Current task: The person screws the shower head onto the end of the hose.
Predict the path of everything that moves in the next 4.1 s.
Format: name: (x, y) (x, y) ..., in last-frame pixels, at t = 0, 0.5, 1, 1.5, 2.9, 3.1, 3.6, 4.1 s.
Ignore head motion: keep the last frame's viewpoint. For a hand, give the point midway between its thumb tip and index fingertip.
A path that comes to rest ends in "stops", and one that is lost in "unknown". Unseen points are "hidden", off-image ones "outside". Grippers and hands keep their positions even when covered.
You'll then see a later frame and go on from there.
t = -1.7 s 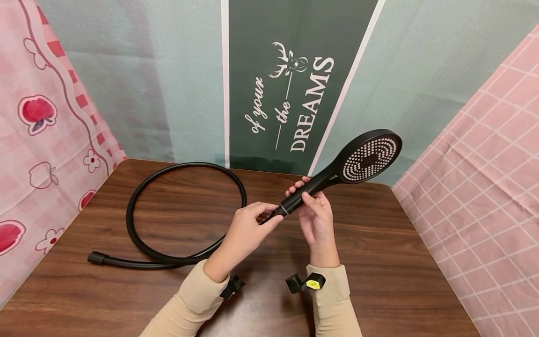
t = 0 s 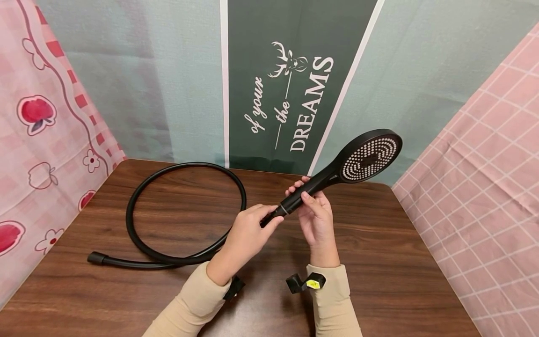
black shower head: (348, 166) (347, 166) (348, 167) (345, 173) (330, 169) (328, 171) (321, 177) hidden
left hand: (287, 216) (287, 215) (287, 212) (285, 216) (273, 212) (275, 210) (277, 211) unknown
right hand: (308, 186) (308, 186) (309, 184) (339, 183) (385, 167) (382, 168) (369, 173) unknown

